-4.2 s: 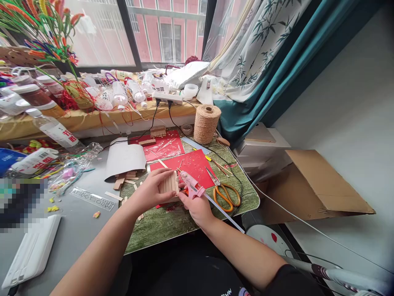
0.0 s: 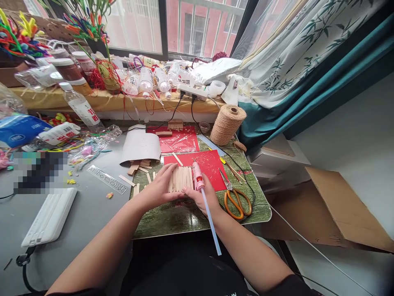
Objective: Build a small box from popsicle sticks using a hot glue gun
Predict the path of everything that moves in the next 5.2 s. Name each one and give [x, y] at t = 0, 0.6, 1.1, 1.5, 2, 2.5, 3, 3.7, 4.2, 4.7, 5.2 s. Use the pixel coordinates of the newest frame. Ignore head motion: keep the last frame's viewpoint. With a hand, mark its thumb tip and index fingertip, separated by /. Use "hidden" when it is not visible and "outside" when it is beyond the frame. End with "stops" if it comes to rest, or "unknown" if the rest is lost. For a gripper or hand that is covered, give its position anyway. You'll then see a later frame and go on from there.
pink hot glue gun: [198, 176] [201, 178] [203, 179] [202, 178] [204, 179] [213, 178] [210, 176] [211, 181] [216, 191] [223, 191] [231, 185]
left hand: [183, 194]/[178, 164] [180, 193]/[182, 176] [181, 194]/[186, 190] [185, 194]/[189, 178] [177, 193]/[181, 171] [174, 200]/[169, 167] [175, 195]/[170, 165] [175, 196]/[170, 166] [175, 196]/[170, 166] [170, 196]/[164, 164] [151, 207]/[149, 185]
right hand: [184, 190]/[191, 177] [190, 185]/[192, 179] [191, 185]/[194, 180] [190, 183]/[193, 181] [193, 183]/[195, 182] [203, 181]/[201, 178] [202, 180]/[198, 172] [201, 188]/[197, 178] [207, 198]/[198, 188] [213, 199]/[205, 185] [221, 188]/[220, 191]

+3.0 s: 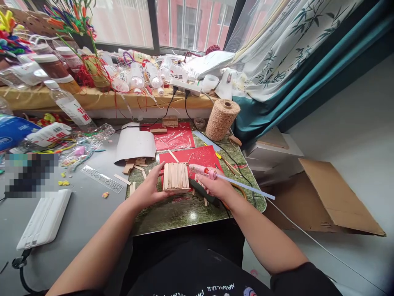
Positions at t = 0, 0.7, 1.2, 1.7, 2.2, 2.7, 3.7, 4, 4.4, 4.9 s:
pink hot glue gun: [205, 171] [206, 176] [210, 185] [218, 185] [225, 179] [213, 175] [203, 168] stops
wooden popsicle stick: hidden hidden hidden hidden [145, 194] [177, 157] [188, 172] stops
left hand: [171, 192]/[165, 162] [171, 192]/[165, 163] [171, 193]/[165, 163] [166, 193]/[158, 161] [148, 205]/[145, 183] [180, 186]/[179, 165] [188, 180]/[188, 163] [188, 178]/[185, 162] [190, 181]/[187, 162] [191, 188]/[187, 163]
right hand: [196, 175]/[193, 168] [196, 183]/[192, 174] [202, 193]/[193, 183] [207, 193]/[200, 180] [215, 182]/[215, 185] [201, 179]/[199, 178] [190, 173]/[191, 174] stops

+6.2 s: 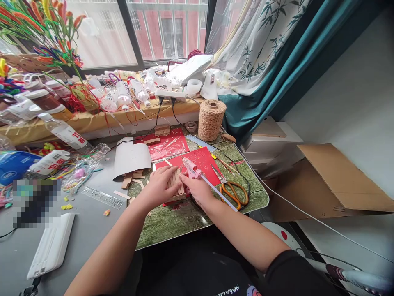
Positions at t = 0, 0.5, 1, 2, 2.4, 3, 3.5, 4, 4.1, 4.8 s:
pink hot glue gun: [192, 169] [201, 166] [229, 156] [220, 159] stops
popsicle stick box: [175, 183] [173, 184] [168, 185] [163, 183] [167, 185] [166, 185] [164, 182] [172, 186] [172, 186] [161, 180]
left hand: [180, 182]/[179, 169] [181, 186]/[177, 168] [169, 195]/[162, 168] [167, 202]/[146, 177] [174, 203]/[145, 187] [175, 202]/[153, 198] [173, 199]/[149, 192] [176, 202]/[165, 201] [176, 202]/[161, 197] [170, 194]/[144, 180]
right hand: [180, 175]/[184, 176] [188, 170]/[191, 173] [221, 163]/[223, 159] [224, 172]/[226, 165] [203, 200]/[196, 193] [172, 202]/[169, 203] [191, 193]/[185, 191] [192, 200]/[186, 202] [196, 199]/[190, 203] [221, 177]/[214, 169]

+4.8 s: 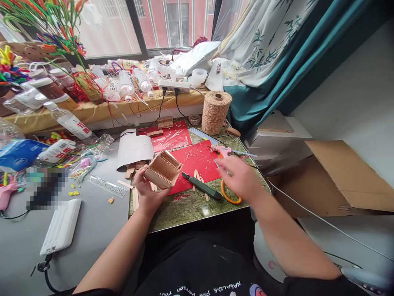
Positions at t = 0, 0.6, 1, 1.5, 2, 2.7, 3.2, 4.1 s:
popsicle stick box: [163, 170] [167, 171] [162, 167] [160, 167] [164, 170] [173, 168] [170, 172] [173, 170]
green utility knife: [204, 187] [204, 187] [198, 184] [203, 168] [211, 172] stops
left hand: [172, 185]/[146, 170] [174, 184]/[149, 171] [171, 180]/[146, 167] [170, 179]/[145, 166] [171, 183]/[147, 168] [171, 181]/[161, 168] [173, 186]/[158, 159] [158, 165]/[162, 156]
right hand: [223, 168]/[216, 161] [247, 161]/[241, 164] [203, 191]/[200, 177] [209, 176]/[205, 171] [166, 194]/[185, 163] [178, 183]/[183, 154] [179, 185]/[183, 157] [184, 160]/[180, 151]

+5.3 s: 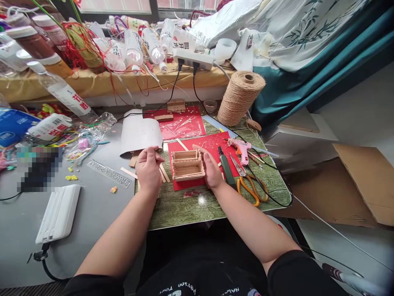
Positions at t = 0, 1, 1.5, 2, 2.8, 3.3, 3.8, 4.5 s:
left hand: [152, 147]/[158, 149] [171, 184]/[167, 178] [174, 187]/[175, 183] [175, 188]/[174, 184] [174, 181]/[174, 184] [161, 174]/[159, 176] [152, 169]/[151, 163] [156, 169]/[160, 169]
right hand: [207, 153]/[196, 145] [203, 189]/[208, 173] [200, 193]/[202, 174] [200, 196]/[201, 177] [201, 194]/[203, 174] [200, 194]/[202, 175] [201, 194]/[200, 175] [206, 195]/[206, 179]

